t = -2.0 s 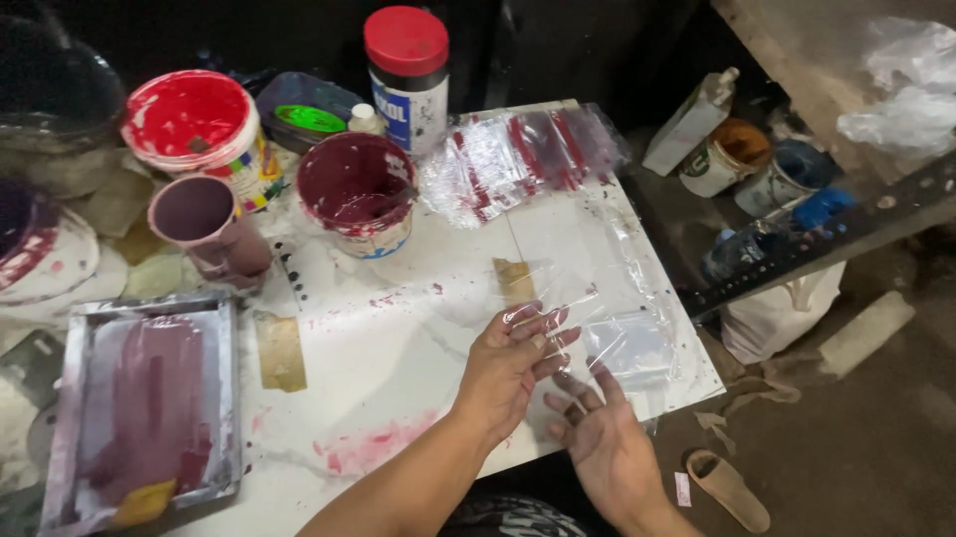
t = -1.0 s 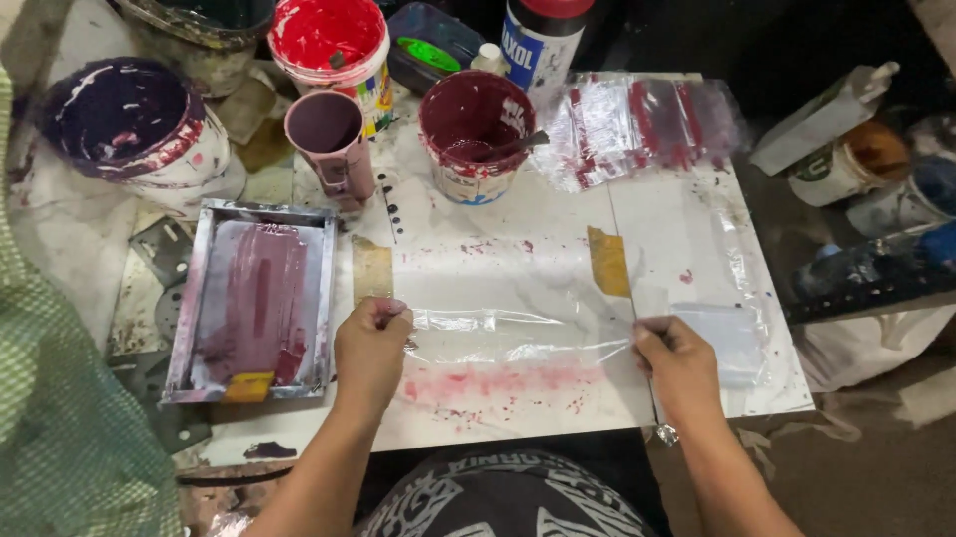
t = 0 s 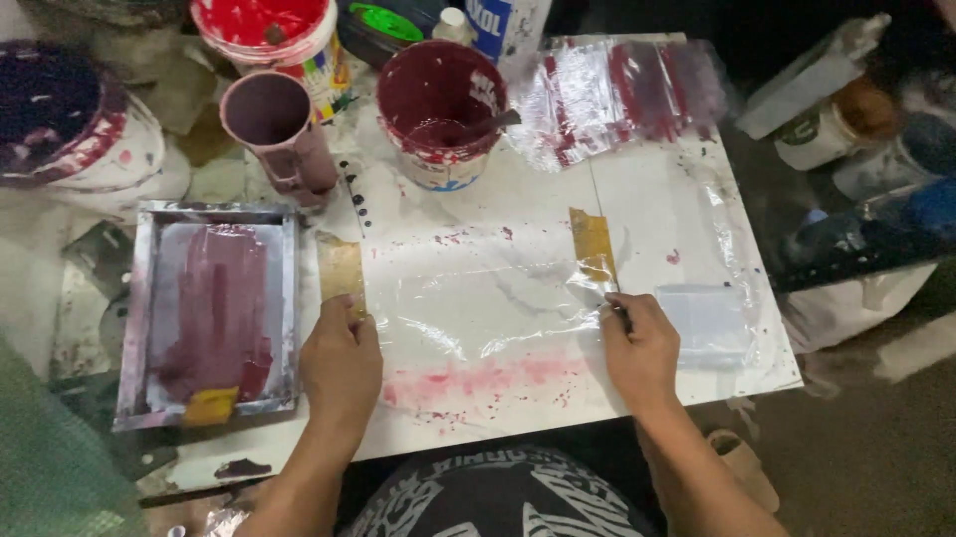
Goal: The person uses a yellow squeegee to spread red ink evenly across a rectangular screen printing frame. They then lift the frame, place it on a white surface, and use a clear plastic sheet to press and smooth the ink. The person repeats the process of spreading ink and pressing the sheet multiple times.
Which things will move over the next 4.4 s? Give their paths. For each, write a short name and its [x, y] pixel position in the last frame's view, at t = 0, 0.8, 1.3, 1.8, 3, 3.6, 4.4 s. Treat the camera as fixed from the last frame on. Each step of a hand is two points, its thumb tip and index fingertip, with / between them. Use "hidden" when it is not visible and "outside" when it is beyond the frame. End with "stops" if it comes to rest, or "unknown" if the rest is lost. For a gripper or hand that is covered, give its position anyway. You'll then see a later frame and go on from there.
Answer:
left hand: [364, 322]/[353, 302] [363, 323]/[355, 305] [350, 332]/[346, 318] [347, 336]/[350, 327] [431, 350]/[409, 313] [416, 351]/[401, 314] [436, 355]/[425, 319]
right hand: [610, 308]/[606, 298] [612, 308]/[607, 300] [600, 317]/[595, 307] [598, 321]/[595, 314] [597, 323]/[594, 314] [586, 334]/[580, 328] [584, 335]/[587, 328]

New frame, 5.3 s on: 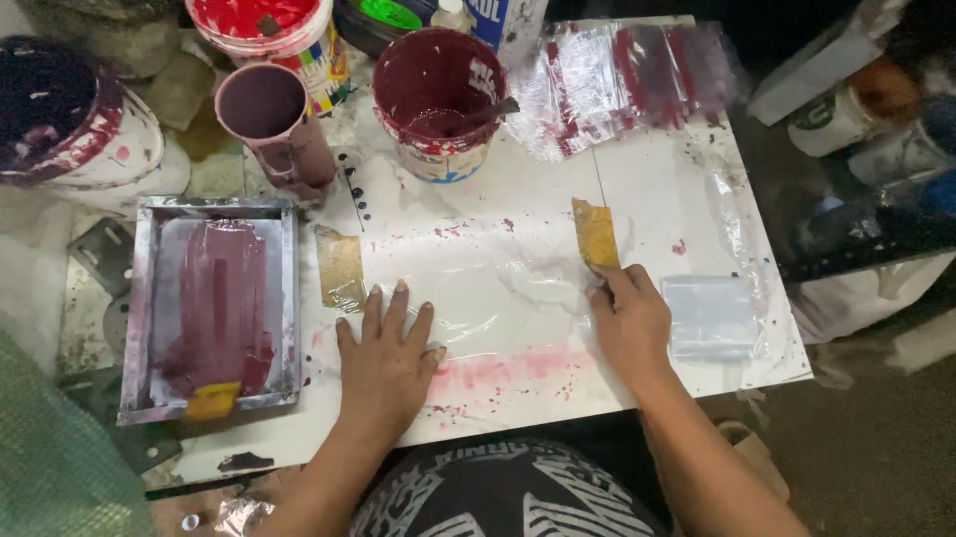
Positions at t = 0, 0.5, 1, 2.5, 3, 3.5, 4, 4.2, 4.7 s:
right hand: [594, 290]/[595, 275] [587, 293]/[590, 295] [590, 294]/[596, 273] [612, 281]/[601, 274] [594, 288]/[599, 274] [606, 290]/[588, 286] [596, 293]/[595, 286] [600, 291]/[603, 280] [597, 292]/[606, 279]

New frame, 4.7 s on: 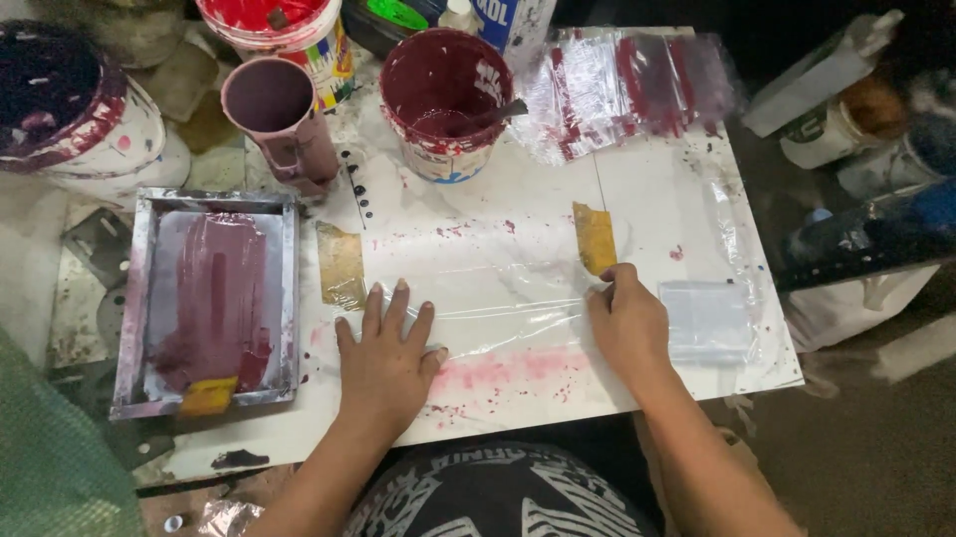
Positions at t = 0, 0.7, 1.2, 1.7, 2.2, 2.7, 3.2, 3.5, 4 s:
left hand: [439, 348]/[428, 312] [438, 347]/[427, 311] [448, 326]/[429, 309] [578, 306]/[576, 284] [579, 309]/[582, 277] [590, 327]/[587, 268] [592, 326]/[589, 268] [591, 328]/[587, 274] [590, 328]/[586, 275]
right hand: [596, 295]/[604, 283] [606, 296]/[591, 283] [605, 293]/[590, 276] [607, 295]/[589, 278] [614, 297]/[597, 275] [586, 364]/[595, 328] [597, 357]/[604, 329] [611, 305]/[612, 280] [596, 276]/[584, 264]

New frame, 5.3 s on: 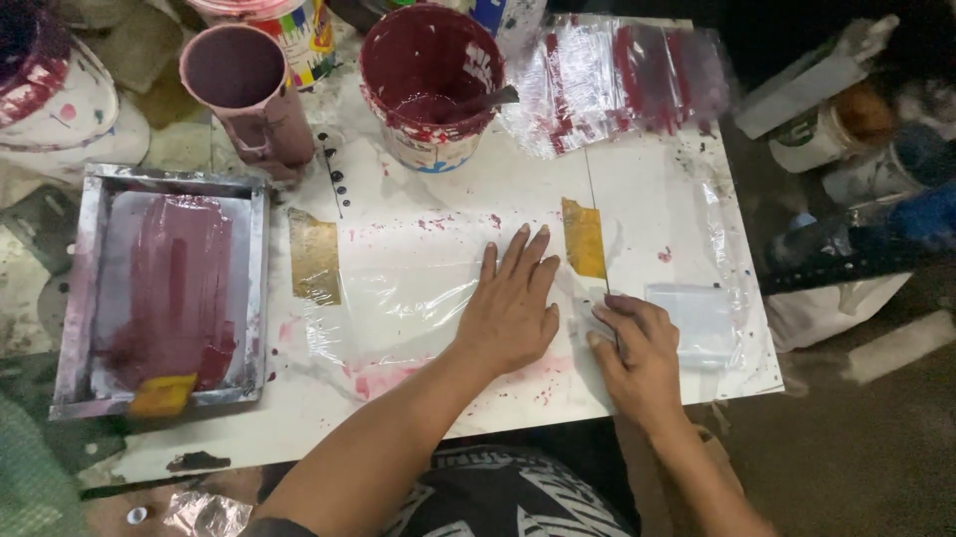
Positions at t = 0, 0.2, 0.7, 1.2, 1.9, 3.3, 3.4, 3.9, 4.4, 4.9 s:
clear plastic sheet: [451, 310] [452, 310] [451, 311] [452, 311] [454, 309] [470, 298] [469, 302] [465, 303] [460, 308] [458, 307]
left hand: [548, 310]/[554, 260] [537, 302]/[552, 262] [559, 312]/[571, 283] [564, 325]/[576, 278] [574, 319]/[570, 276] [321, 279]/[309, 259] [319, 285]/[309, 262] [467, 333]/[459, 280] [473, 352]/[453, 295] [434, 338]/[416, 284]
right hand: [592, 332]/[592, 313] [546, 359]/[549, 334] [581, 341]/[582, 323] [599, 329]/[594, 311] [571, 317]/[582, 314] [611, 276]/[611, 266] [608, 280]/[606, 266] [596, 280]/[597, 261] [551, 332]/[558, 296] [560, 364]/[578, 316]

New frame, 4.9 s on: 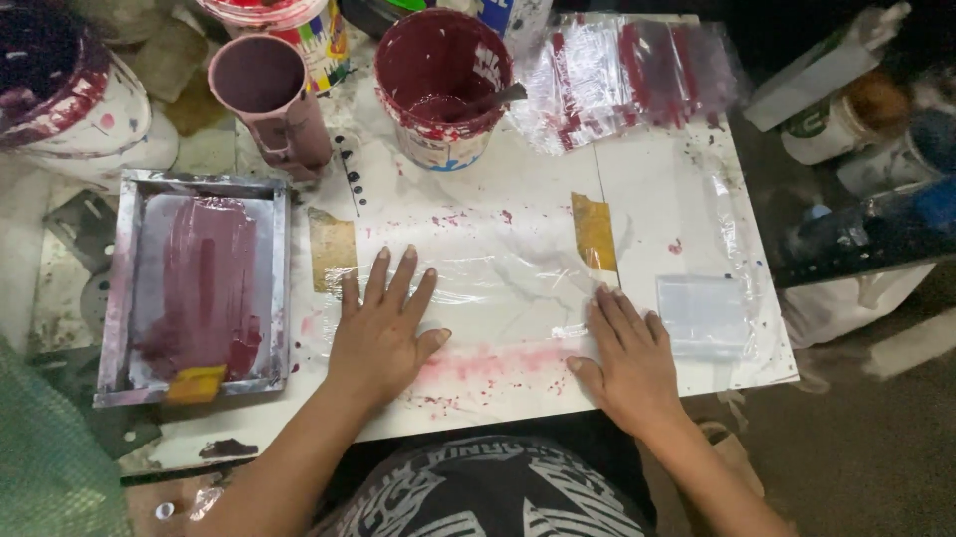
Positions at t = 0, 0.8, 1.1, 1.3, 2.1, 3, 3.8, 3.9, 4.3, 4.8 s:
left hand: [449, 329]/[431, 278] [442, 325]/[431, 276] [440, 323]/[419, 272] [440, 324]/[419, 272] [438, 327]/[417, 266] [439, 324]/[417, 273] [438, 322]/[410, 270] [435, 319]/[406, 266] [438, 319]/[405, 266] [427, 318]/[393, 264]
right hand: [573, 353]/[590, 307] [524, 333]/[556, 274] [555, 340]/[590, 279] [598, 326]/[624, 274] [574, 387]/[601, 326] [523, 327]/[557, 265] [549, 314]/[591, 259] [554, 311]/[598, 258] [567, 312]/[609, 261] [598, 314]/[617, 265]

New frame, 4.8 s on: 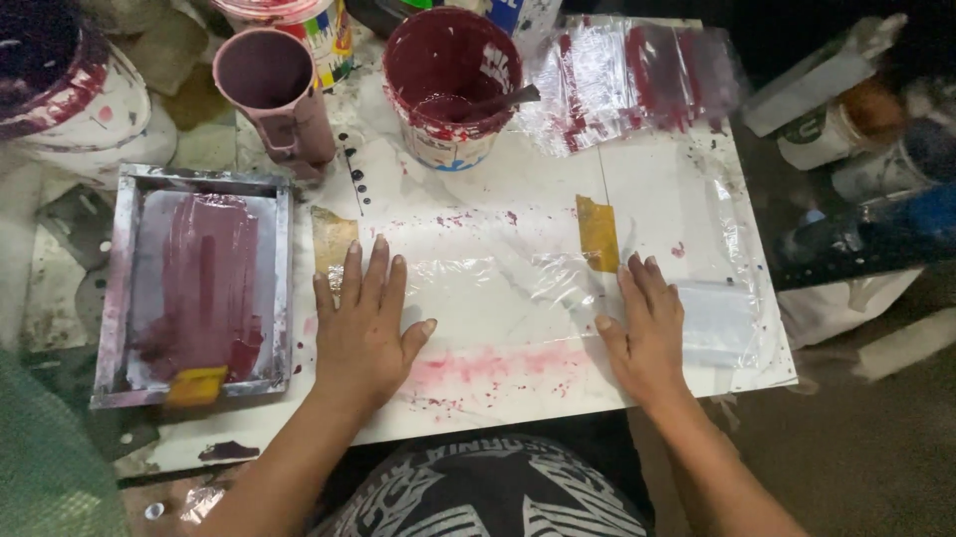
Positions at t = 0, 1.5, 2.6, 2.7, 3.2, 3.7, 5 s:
ink-stained screen printing frame with yellow squeegee: [197, 285] [197, 285] [197, 285] [197, 285] [197, 285] [197, 285] [428, 313]
left hand: [433, 319]/[398, 264] [407, 360]/[392, 300] [411, 369]/[392, 306] [412, 368]/[392, 304] [415, 366]/[392, 303] [285, 301]/[246, 269] [362, 346]/[340, 357]
right hand: [603, 316]/[622, 267] [585, 362]/[594, 331] [589, 355]/[597, 329] [589, 356]/[598, 330] [579, 363]/[588, 326] [584, 364]/[598, 319] [605, 361]/[615, 325]

